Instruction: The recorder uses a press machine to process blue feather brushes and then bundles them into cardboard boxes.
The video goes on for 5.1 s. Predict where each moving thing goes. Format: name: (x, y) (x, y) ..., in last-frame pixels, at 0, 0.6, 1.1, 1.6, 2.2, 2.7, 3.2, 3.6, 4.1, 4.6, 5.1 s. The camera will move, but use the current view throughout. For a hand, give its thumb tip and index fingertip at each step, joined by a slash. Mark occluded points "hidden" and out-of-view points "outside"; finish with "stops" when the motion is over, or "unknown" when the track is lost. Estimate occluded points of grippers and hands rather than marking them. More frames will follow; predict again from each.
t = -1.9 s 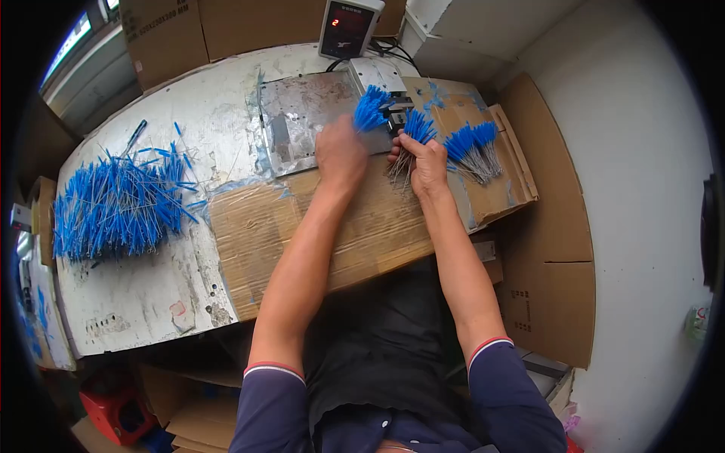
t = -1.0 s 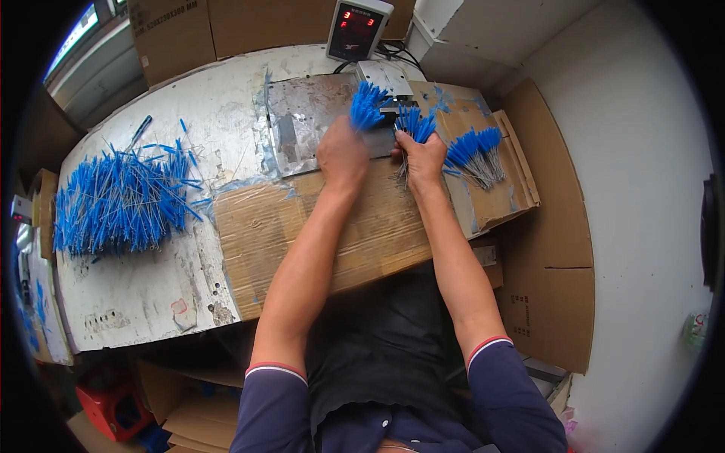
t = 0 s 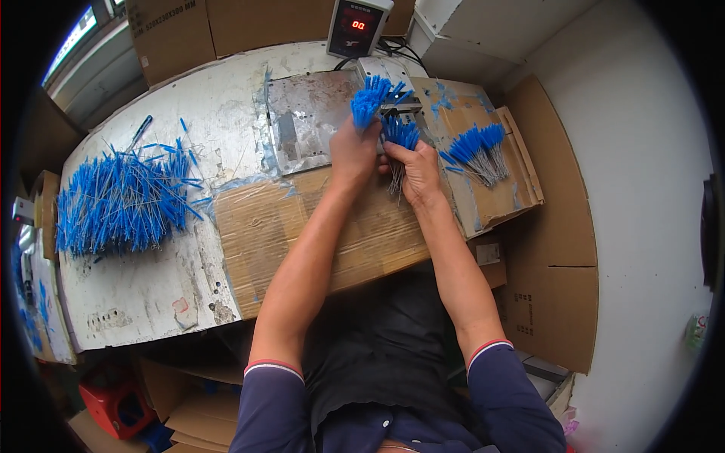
large bunch of blue brushes: (369, 103) (349, 98) (348, 100) (349, 98) (378, 109) (382, 116) (363, 104) (366, 103) (376, 109) (383, 116) (367, 101)
small bunch of blue brushes: (400, 143) (412, 143) (413, 136) (416, 135) (419, 143) (420, 144) (417, 133) (417, 134) (418, 140) (421, 134) (397, 132)
left hand: (378, 126)/(373, 120) (357, 119)/(356, 118) (356, 116)/(351, 116) (353, 117)/(344, 116) (359, 131)/(361, 125) (359, 135)/(362, 128) (350, 125)/(347, 119) (354, 123)/(350, 117) (360, 128)/(357, 119) (361, 131)/(362, 122) (369, 119)/(365, 115)
right hand: (387, 143)/(390, 135) (400, 143)/(406, 140) (400, 137)/(407, 132) (399, 134)/(407, 129) (405, 138)/(410, 135) (403, 142)/(410, 138) (399, 135)/(409, 129) (398, 130)/(407, 128) (408, 129)/(410, 131) (411, 135)/(403, 136) (389, 144)/(386, 143)

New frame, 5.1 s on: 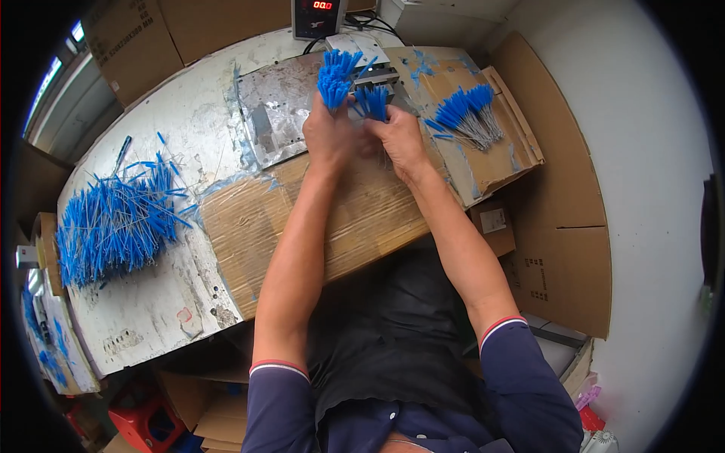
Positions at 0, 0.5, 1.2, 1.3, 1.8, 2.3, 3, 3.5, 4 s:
large bunch of blue brushes: (336, 80) (301, 82) (294, 86) (294, 86) (337, 88) (349, 89) (331, 85) (333, 82) (348, 88)
small bunch of blue brushes: (374, 106) (364, 108) (393, 95) (392, 93) (393, 93) (404, 108) (389, 106) (387, 103) (396, 106)
left hand: (342, 98)/(337, 94) (325, 98)/(327, 95) (314, 98)/(312, 97) (314, 98)/(312, 97) (333, 109)/(326, 103) (338, 112)/(332, 103) (322, 110)/(320, 102) (325, 109)/(320, 101) (332, 113)/(332, 104)
right hand: (367, 120)/(363, 120) (357, 119)/(358, 122) (374, 111)/(383, 107) (374, 110)/(383, 105) (374, 105)/(383, 104) (388, 107)/(390, 108) (374, 113)/(381, 112) (374, 108)/(381, 108) (378, 107)/(385, 107)

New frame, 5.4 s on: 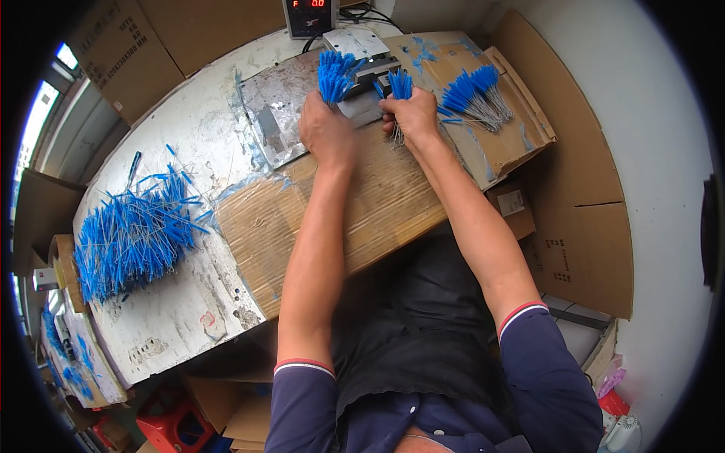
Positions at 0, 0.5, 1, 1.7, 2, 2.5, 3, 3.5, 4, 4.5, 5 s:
large bunch of blue brushes: (335, 78) (344, 80) (357, 82) (345, 77) (340, 77) (343, 77) (318, 80) (325, 80) (358, 80) (361, 85) (336, 77)
small bunch of blue brushes: (400, 94) (400, 93) (404, 98) (399, 100) (382, 113) (386, 112) (401, 87) (400, 85) (405, 91) (408, 101) (402, 93)
left hand: (330, 107)/(326, 100) (336, 106)/(332, 99) (346, 107)/(340, 96) (345, 102)/(342, 95) (354, 94)/(355, 91) (354, 94)/(352, 89) (329, 91)/(327, 90) (332, 95)/(325, 92) (345, 105)/(344, 98) (346, 109)/(345, 103) (328, 102)/(324, 97)
right hand: (380, 102)/(389, 99) (380, 97)/(390, 98) (390, 101)/(390, 99) (390, 111)/(391, 112) (374, 127)/(374, 127) (377, 124)/(380, 123) (385, 102)/(391, 96) (384, 101)/(389, 94) (394, 93)/(399, 92) (389, 107)/(397, 105) (383, 100)/(391, 97)

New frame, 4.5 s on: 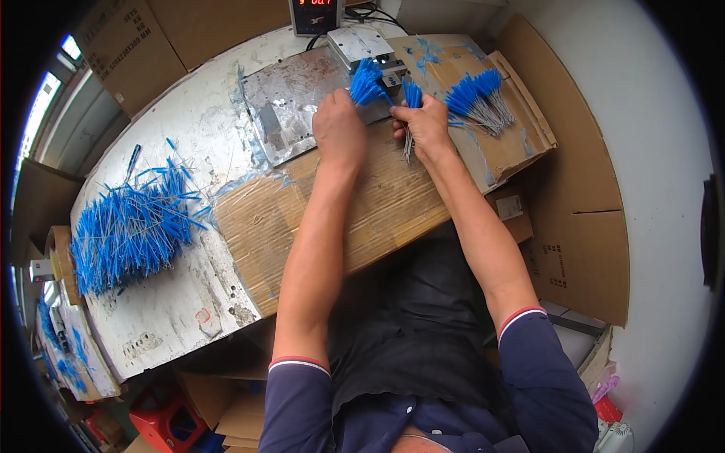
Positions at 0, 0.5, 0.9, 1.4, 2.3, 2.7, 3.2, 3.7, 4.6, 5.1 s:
large bunch of blue brushes: (365, 84) (339, 76) (340, 76) (359, 80) (344, 77) (339, 75) (352, 77) (361, 82) (340, 76) (361, 82)
small bunch of blue brushes: (411, 102) (406, 93) (406, 95) (407, 99) (409, 99) (399, 88) (401, 87) (407, 91) (406, 84) (399, 87)
left hand: (348, 108)/(348, 101) (331, 100)/(327, 95) (332, 100)/(328, 94) (345, 105)/(341, 96) (332, 105)/(330, 97) (330, 105)/(326, 97) (339, 104)/(338, 97) (345, 106)/(342, 97) (332, 104)/(327, 97) (343, 104)/(343, 96)
right hand: (392, 108)/(400, 105) (386, 100)/(394, 98) (387, 99)/(396, 97) (395, 92)/(397, 95) (386, 100)/(396, 100) (380, 93)/(392, 96) (381, 89)/(391, 93) (395, 94)/(395, 101) (387, 98)/(393, 92) (385, 92)/(390, 93)

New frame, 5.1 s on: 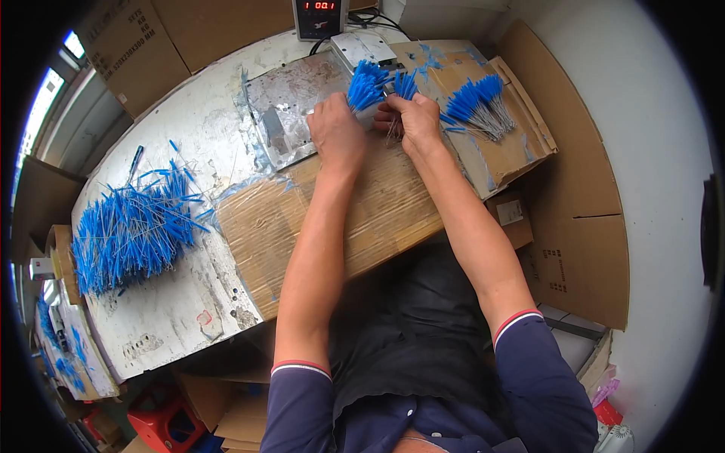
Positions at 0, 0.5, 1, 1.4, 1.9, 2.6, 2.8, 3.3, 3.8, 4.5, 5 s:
large bunch of blue brushes: (365, 87) (370, 89) (351, 83) (348, 82) (367, 87) (372, 88) (358, 84) (340, 78) (365, 81) (332, 79) (354, 81)
small bunch of blue brushes: (402, 93) (414, 107) (410, 101) (409, 97) (407, 100) (415, 101) (410, 105) (392, 102) (393, 112) (402, 97) (412, 101)
left hand: (346, 109)/(346, 101) (349, 111)/(350, 102) (339, 108)/(338, 105) (339, 105)/(335, 101) (347, 110)/(348, 100) (349, 110)/(350, 102) (341, 109)/(341, 100) (341, 102)/(335, 92) (361, 103)/(357, 92) (339, 105)/(335, 98) (340, 108)/(338, 97)
right hand: (388, 97)/(393, 99) (402, 108)/(405, 107) (389, 109)/(401, 104) (386, 105)/(400, 102) (394, 101)/(397, 105) (408, 109)/(411, 111) (404, 110)/(408, 110) (387, 109)/(391, 110) (380, 121)/(387, 119) (394, 104)/(398, 108) (393, 95)/(400, 102)

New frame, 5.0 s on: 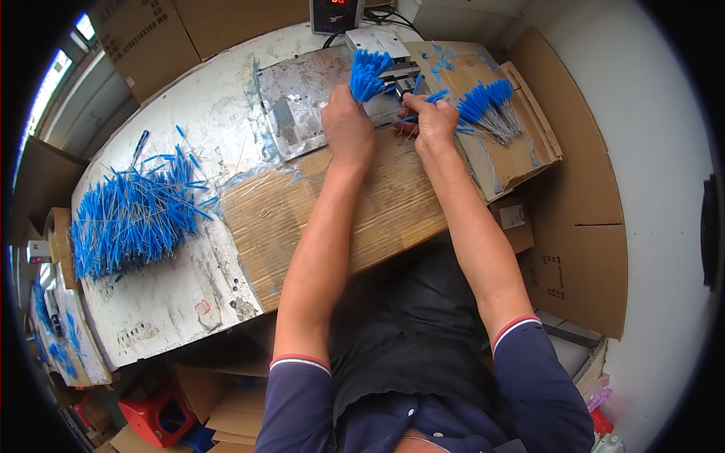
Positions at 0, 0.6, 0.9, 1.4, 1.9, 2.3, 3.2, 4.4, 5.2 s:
large bunch of blue brushes: (367, 77) (385, 85) (377, 85) (358, 77) (371, 79) (382, 85) (355, 75) (383, 88) (359, 77)
small bunch of blue brushes: (424, 100) (433, 104) (423, 101) (414, 93) (418, 91) (419, 99) (404, 95) (415, 107) (404, 93)
left hand: (351, 103)/(350, 92) (363, 107)/(366, 99) (358, 110)/(360, 104) (346, 103)/(344, 95) (355, 104)/(354, 98) (361, 108)/(363, 100) (351, 101)/(345, 97) (361, 108)/(362, 96) (350, 103)/(347, 99)
right hand: (405, 93)/(411, 101) (417, 103)/(420, 109) (404, 107)/(408, 111) (399, 99)/(403, 106) (403, 96)/(403, 105) (409, 102)/(409, 99) (398, 105)/(404, 104) (401, 113)/(408, 109) (395, 107)/(405, 106)

